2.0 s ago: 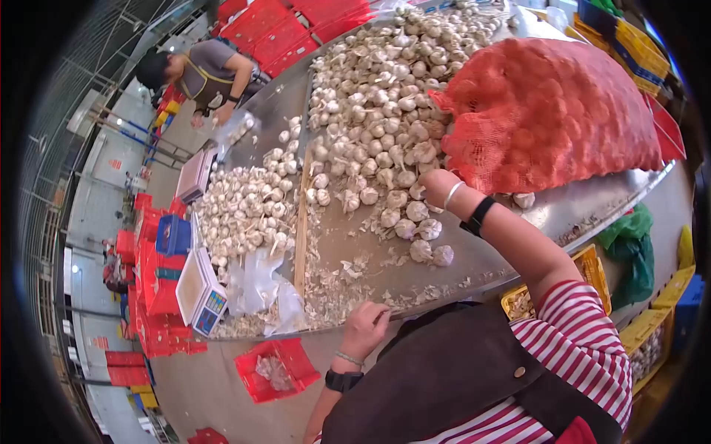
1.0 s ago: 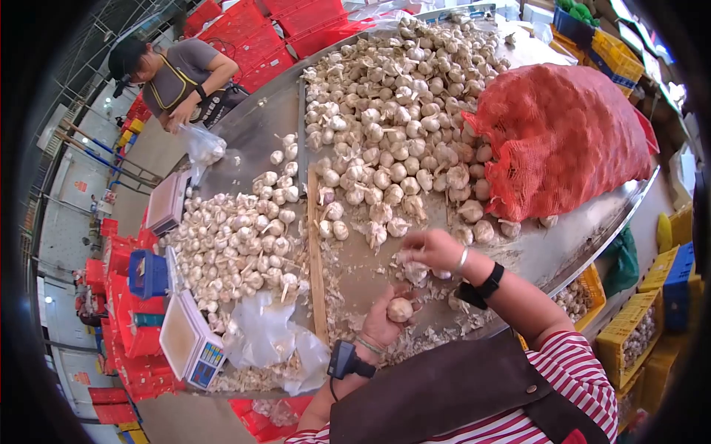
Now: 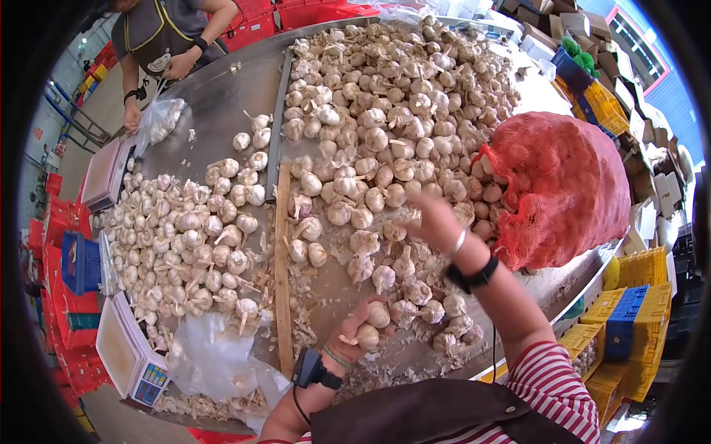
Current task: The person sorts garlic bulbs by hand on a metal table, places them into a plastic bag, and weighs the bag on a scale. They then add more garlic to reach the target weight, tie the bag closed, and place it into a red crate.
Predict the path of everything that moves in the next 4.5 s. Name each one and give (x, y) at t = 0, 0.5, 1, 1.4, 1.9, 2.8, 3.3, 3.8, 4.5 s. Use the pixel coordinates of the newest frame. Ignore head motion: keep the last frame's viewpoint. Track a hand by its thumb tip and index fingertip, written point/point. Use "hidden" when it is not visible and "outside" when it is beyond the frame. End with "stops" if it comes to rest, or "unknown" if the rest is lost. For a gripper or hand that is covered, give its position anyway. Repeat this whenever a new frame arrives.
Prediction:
garlic bulb: (368, 336) (355, 351) (368, 374) (292, 355) hidden hidden hidden hidden hidden
garlic bulb: (378, 315) (366, 329) (392, 362) (311, 330) hidden hidden hidden hidden hidden
garlic bulb: (423, 171) (399, 164) (396, 300) (281, 322) hidden hidden hidden hidden hidden
garlic bulb: hidden hidden hidden hidden hidden (324, 252) (328, 343) (157, 280) hidden
garlic bulb: hidden hidden hidden hidden hidden (365, 223) (332, 282) (155, 271) hidden
left hand: (361, 303)/(384, 296) (357, 325)/(371, 314) (349, 325)/(401, 330) (267, 307)/(303, 296) (288, 245)/(284, 235) (331, 255)/(322, 245) (302, 301)/(350, 298) (154, 281)/(155, 267) (221, 264)/(220, 250)
right hand: (397, 227)/(400, 197) (396, 175)/(396, 155) (393, 322)/(387, 288) (401, 295)/(401, 269) (411, 258)/(413, 244) (376, 223)/(363, 211) (338, 294)/(329, 268) (398, 318)/(387, 293) (455, 367)/(450, 349)

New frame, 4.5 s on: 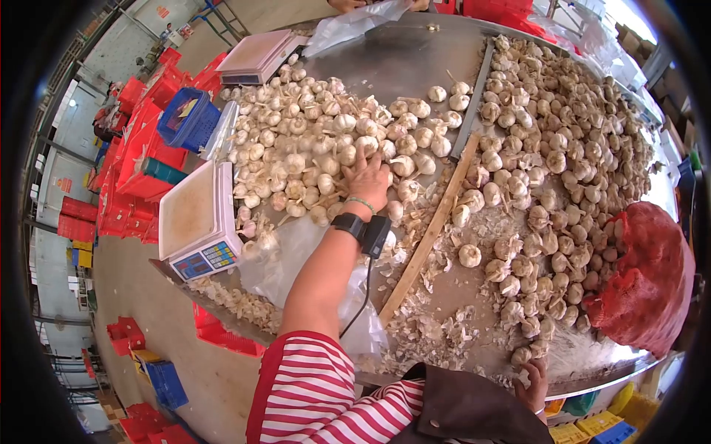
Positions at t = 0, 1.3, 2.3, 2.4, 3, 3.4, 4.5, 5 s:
garlic bulb: hidden (455, 389) (423, 355) (424, 352) hidden hidden hidden hidden
garlic bulb: hidden hidden hidden hidden (522, 359) (523, 358) (524, 357) (501, 364)
left hand: (380, 187)/(384, 175) (454, 399)/(467, 376) (427, 389)/(438, 353) (429, 382)/(440, 348) (394, 250)/(381, 204) (354, 137)/(336, 119) (394, 129)/(374, 108) (519, 327)/(534, 303)
right hand: (516, 384)/(526, 365) (458, 404)/(470, 376) (446, 368)/(442, 359) (447, 368)/(446, 355) (512, 377)/(528, 361) (511, 372)/(529, 359) (513, 374)/(530, 362) (505, 386)/(507, 383)

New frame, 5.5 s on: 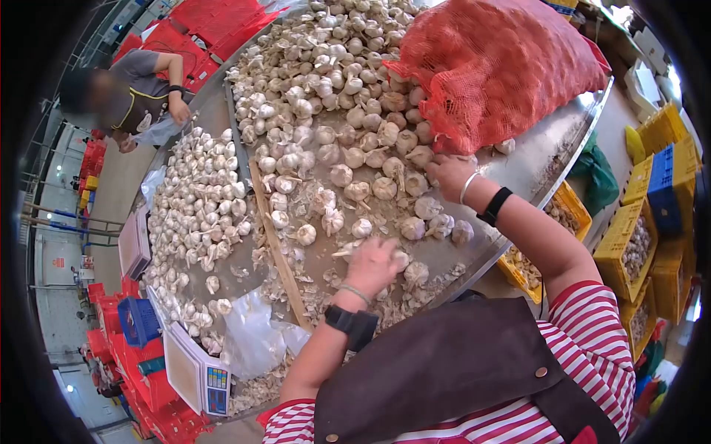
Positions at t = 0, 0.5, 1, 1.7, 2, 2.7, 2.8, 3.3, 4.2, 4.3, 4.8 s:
garlic bulb: (398, 261) (341, 259) (312, 262) (274, 264) hidden hidden hidden hidden hidden hidden hidden
garlic bulb: (362, 228) (362, 228) (370, 228) (299, 261) hidden hidden hidden hidden hidden hidden hidden
garlic bulb: (428, 208) (428, 208) (428, 207) (283, 243) hidden hidden hidden hidden hidden hidden hidden
red mesh sack of garlic: (500, 69) (500, 69) (500, 69) (500, 69) (498, 55) (492, 75) stops
left hand: (397, 259)/(395, 244) (330, 237)/(342, 240) (373, 233)/(375, 214) (257, 253)/(288, 232) (218, 231)/(215, 231) (402, 200)/(395, 185) (400, 189)/(392, 176) (301, 82)/(285, 84) (317, 51)/(300, 62) (317, 59)/(304, 70) (326, 118)/(322, 110)
right hand: (444, 182)/(432, 169) (446, 180)/(437, 182) (431, 216)/(424, 202) (375, 137)/(377, 130) (484, 81)/(480, 72) (538, 184)/(537, 176) (542, 168)/(541, 161) outside (349, 29)/(357, 32) (343, 35)/(352, 40) (326, 95)/(336, 81)

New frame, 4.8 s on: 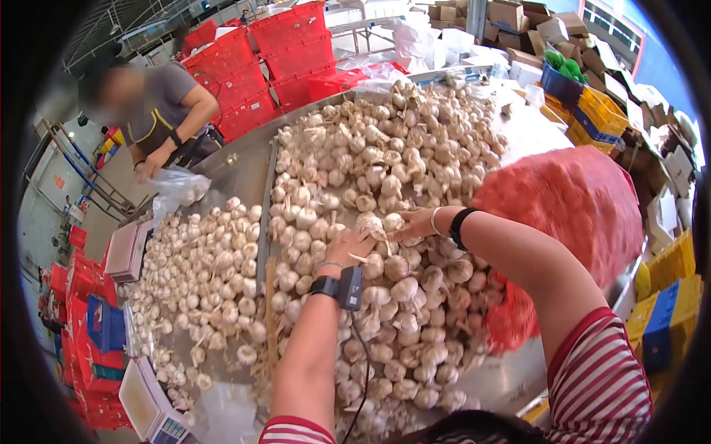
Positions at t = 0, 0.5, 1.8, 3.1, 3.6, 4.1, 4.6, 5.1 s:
garlic bulb: hidden hidden hidden hidden hidden (346, 381) outside (240, 391)
garlic bulb: hidden hidden hidden hidden hidden hidden (416, 376) (218, 367)
left hand: (372, 248)/(369, 233) (381, 346)/(377, 320) (402, 379)/(388, 346) (365, 432)/(401, 433) (286, 360)/(276, 342) (358, 390)/(347, 369) (318, 420)/(368, 426) (187, 368)/(207, 353)
right hand: (387, 242)/(397, 215) (410, 366)/(421, 328) (449, 405)/(454, 361) outside/(410, 430) (448, 383)/(449, 374) (438, 371)/(437, 360) (415, 381)/(421, 368) (354, 385)/(344, 366)

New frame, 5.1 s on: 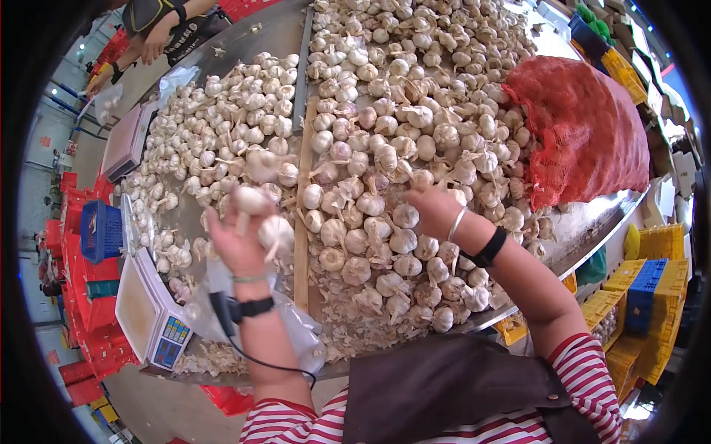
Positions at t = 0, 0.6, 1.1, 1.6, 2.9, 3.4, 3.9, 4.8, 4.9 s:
garlic bulb: hidden hidden (390, 159) (240, 131) hidden hidden hidden hidden hidden
garlic bulb: hidden hidden hidden (355, 164) (279, 172) hidden hidden hidden hidden
garlic bulb: hidden hidden hidden hidden (315, 170) (327, 173) (227, 194) hidden hidden
left hand: (207, 209)/(236, 185) (387, 207)/(378, 194) (371, 175)/(369, 162) (358, 171)/(350, 160) (276, 170)/(269, 162) (336, 184)/(323, 162) (230, 186)/(230, 184) (278, 205)/(271, 182) (258, 200)/(259, 176)
right hand: (409, 221)/(399, 198) (408, 169)/(408, 158) (406, 182)/(411, 174) (265, 119)/(265, 94) (359, 149)/(354, 131) (343, 149)/(341, 120) (337, 173)/(345, 157) (322, 230)/(310, 216) (330, 223)/(320, 213)

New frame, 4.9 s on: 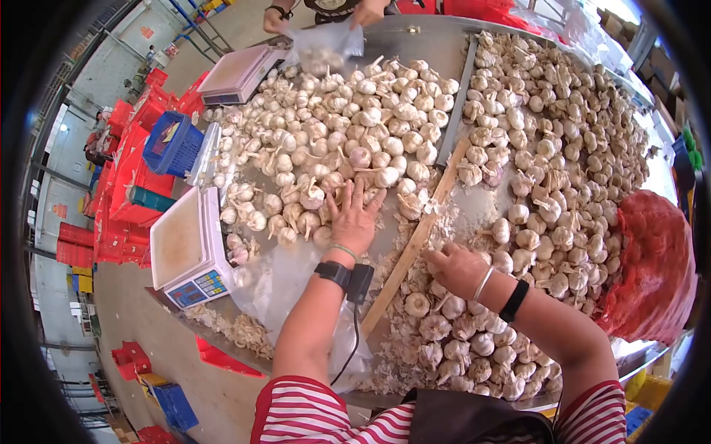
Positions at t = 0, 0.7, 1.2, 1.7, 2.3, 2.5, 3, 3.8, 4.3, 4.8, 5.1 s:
garlic bulb: hidden (549, 323) (577, 417) hidden hidden hidden hidden hidden hidden hidden hidden
garlic bulb: hidden hidden (468, 278) (452, 325) (420, 391) (402, 386) (341, 248) hidden hidden hidden hidden
garlic bulb: hidden hidden hidden hidden (486, 347) (422, 355) (339, 228) hidden hidden hidden hidden
garlic bulb: hidden hidden hidden hidden hidden hidden hidden (491, 323) (472, 350) (451, 376) (411, 340)
garlic bulb: hidden hidden hidden hidden hidden hidden hidden hidden hidden (489, 359) (411, 309)
left hand: (371, 212)/(383, 190) (418, 280)/(418, 266) (474, 282)/(473, 269) (466, 348)/(479, 334) (436, 365)/(462, 358) (406, 339)/(445, 353) (355, 245)/(342, 226) (489, 329)/(494, 315) (507, 303)/(516, 292) (467, 326)/(488, 345) (400, 287)/(444, 300)
right hand: (438, 274)/(431, 258) (539, 340)/(561, 300) (571, 421)/(591, 408) (531, 364)/(537, 350) (474, 364)/(489, 333) (459, 338)/(467, 313) (483, 317)/(477, 302) (581, 400)/(595, 391) (516, 318)/(522, 313) (480, 373)/(495, 343) (516, 356)/(529, 338)

